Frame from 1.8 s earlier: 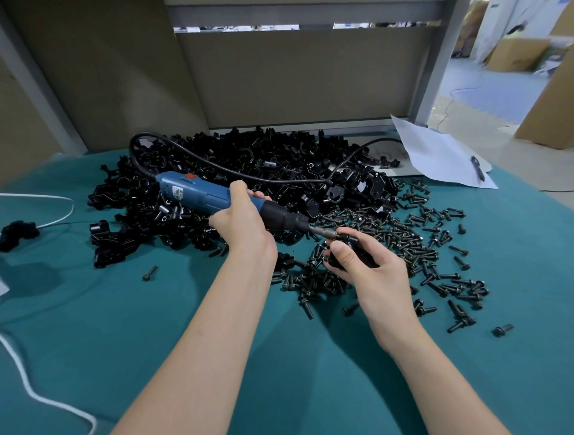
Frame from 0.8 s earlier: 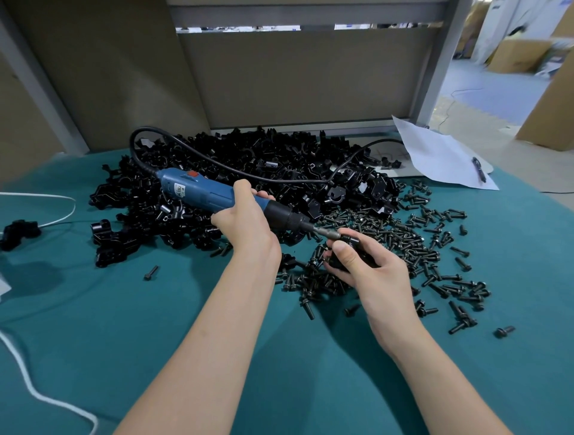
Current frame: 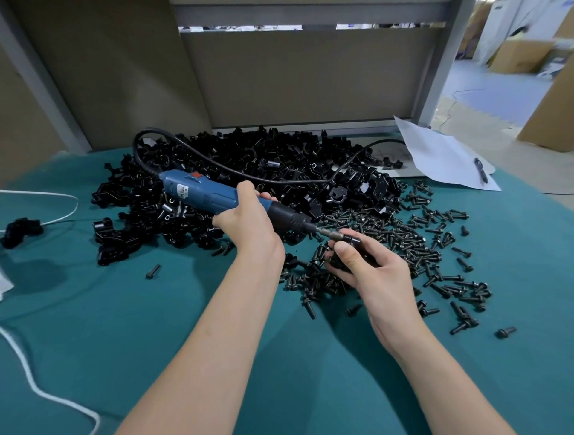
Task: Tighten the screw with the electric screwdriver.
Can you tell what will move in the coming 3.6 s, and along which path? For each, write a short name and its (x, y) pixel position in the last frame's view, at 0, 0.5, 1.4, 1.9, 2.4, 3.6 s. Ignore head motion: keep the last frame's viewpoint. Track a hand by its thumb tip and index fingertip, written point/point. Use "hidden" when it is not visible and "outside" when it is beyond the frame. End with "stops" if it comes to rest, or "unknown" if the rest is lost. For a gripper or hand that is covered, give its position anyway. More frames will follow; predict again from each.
blue electric screwdriver: (239, 203) (235, 206) (239, 172) (242, 179) (241, 179) (224, 237)
left hand: (255, 191)/(243, 195) (239, 184)/(230, 189) (264, 162)/(245, 161) (266, 170)/(246, 169) (264, 176)/(238, 173) (237, 222)/(204, 223)
right hand: (341, 243)/(336, 229) (332, 255)/(335, 230) (349, 245)/(342, 232) (357, 236)/(354, 223) (352, 240)/(349, 229) (369, 233)/(348, 230)

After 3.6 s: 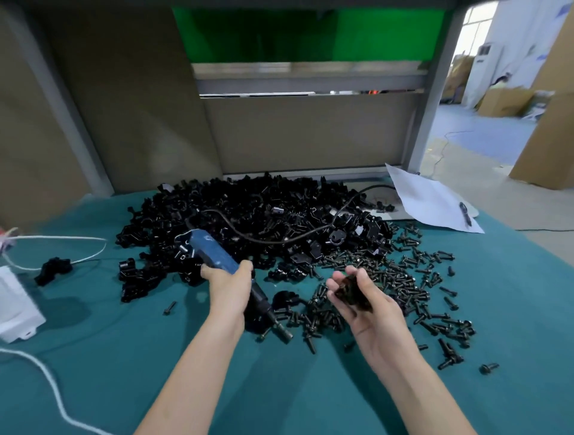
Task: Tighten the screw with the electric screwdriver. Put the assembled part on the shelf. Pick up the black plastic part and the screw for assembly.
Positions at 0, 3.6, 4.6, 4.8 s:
blue electric screwdriver: (233, 276) hidden (226, 292) (226, 292)

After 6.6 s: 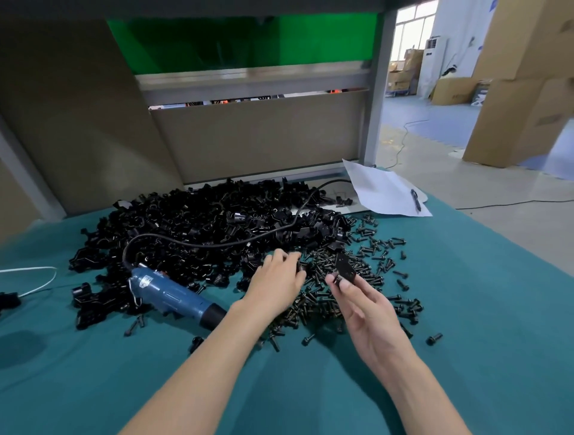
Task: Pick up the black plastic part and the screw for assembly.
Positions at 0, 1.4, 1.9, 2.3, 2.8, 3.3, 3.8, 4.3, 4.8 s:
black plastic clamp part: (345, 268) (311, 305) (298, 298) (294, 296) (299, 298) (301, 298) (305, 301) (329, 294) (304, 305)
black plastic clamp half: hidden (286, 294) (284, 302) (282, 302) (288, 303) (291, 303) (298, 304) hidden hidden
left hand: (302, 268)/(296, 252) (284, 302)/(281, 279) (293, 309)/(290, 282) (293, 308)/(288, 282) (295, 311)/(292, 284) (299, 309)/(295, 287) (300, 303)/(300, 281) (282, 271)/(297, 262) (274, 285)/(277, 274)
right hand: (340, 285)/(335, 272) (299, 313)/(288, 307) (304, 296)/(297, 278) (293, 299)/(296, 276) (293, 304)/(290, 289) (302, 292)/(295, 280) (311, 292)/(298, 287) (335, 279)/(319, 283) (310, 291)/(297, 285)

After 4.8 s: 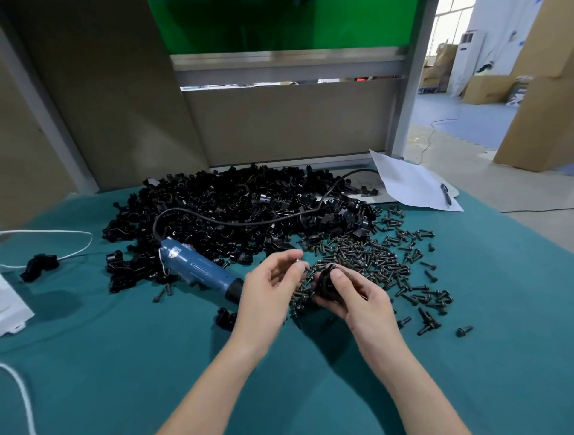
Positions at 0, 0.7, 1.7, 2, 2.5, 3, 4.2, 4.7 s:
black plastic clamp part: (330, 284) (321, 297) (324, 299) (323, 300) (384, 268) (385, 271) (332, 292) (328, 293)
dark metal screw: (300, 263) (302, 282) (305, 284) (306, 285) hidden hidden hidden hidden
left hand: (301, 262)/(304, 251) (303, 270)/(303, 289) (303, 273)/(302, 298) (303, 283)/(303, 287) (311, 265)/(318, 264) (328, 253)/(335, 245) (320, 289)/(316, 302) (316, 294)/(317, 294)
right hand: (337, 270)/(323, 266) (310, 293)/(305, 280) (308, 296)/(303, 284) (307, 296)/(303, 285) (397, 256)/(375, 252) (396, 259)/(375, 254) (330, 276)/(316, 271) (329, 278)/(314, 274)

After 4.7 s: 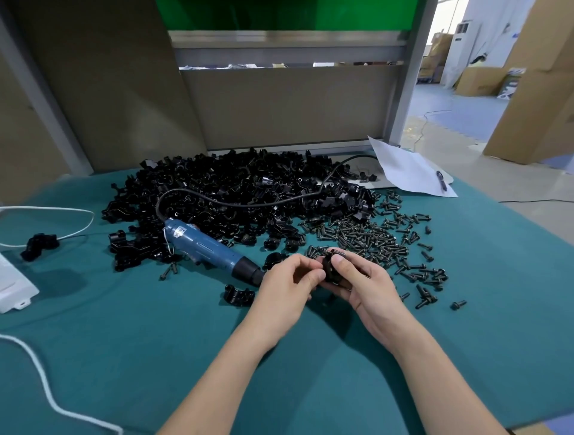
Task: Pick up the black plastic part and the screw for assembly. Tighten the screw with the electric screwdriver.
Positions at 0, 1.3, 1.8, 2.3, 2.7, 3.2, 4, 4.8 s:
blue electric screwdriver: (218, 256) (218, 256) (218, 256) (218, 256) (218, 256) (218, 256) (250, 223) (248, 232)
black plastic clamp part: (335, 269) (332, 271) (334, 271) (333, 271) (338, 273) (339, 269) (351, 256) (345, 260)
dark metal screw: (319, 270) (317, 274) (321, 277) (320, 277) (323, 282) hidden hidden hidden
left hand: (322, 270)/(323, 270) (318, 269)/(316, 284) (323, 281)/(322, 276) (320, 277)/(317, 280) (326, 283)/(331, 277) (223, 233)/(215, 264) (249, 195)/(246, 202) (248, 205)/(246, 214)
right hand: (335, 255)/(320, 251) (331, 261)/(317, 255) (335, 258)/(322, 254) (332, 261)/(320, 253) (336, 257)/(320, 252) (339, 253)/(327, 252) (354, 244)/(350, 238) (343, 249)/(339, 242)

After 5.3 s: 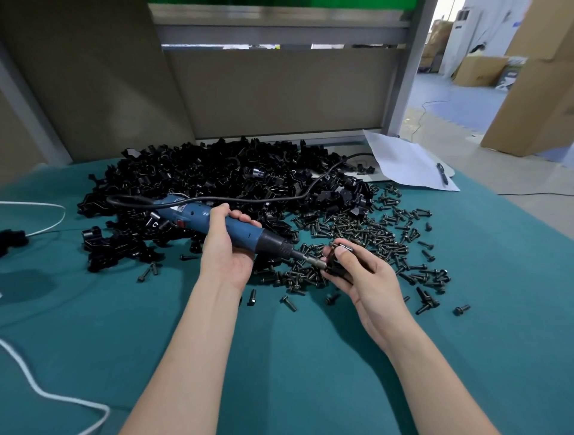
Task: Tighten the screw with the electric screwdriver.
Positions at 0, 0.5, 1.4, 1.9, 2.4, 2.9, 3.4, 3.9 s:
blue electric screwdriver: (237, 231) (237, 231) (235, 234) (224, 241) (221, 237) (228, 240) stops
black plastic clamp part: (342, 261) (340, 261) (339, 262) (329, 265) (332, 271) stops
left hand: (236, 203)/(233, 211) (238, 204)/(235, 212) (237, 209)/(232, 217) (220, 214)/(218, 225) (214, 207)/(215, 218) (224, 210)/(223, 222) (225, 208)/(224, 219) (228, 209)/(228, 220)
right hand: (339, 248)/(333, 241) (341, 247)/(332, 240) (322, 261)/(323, 241) (309, 266)/(311, 244) (312, 272)/(312, 251) stops

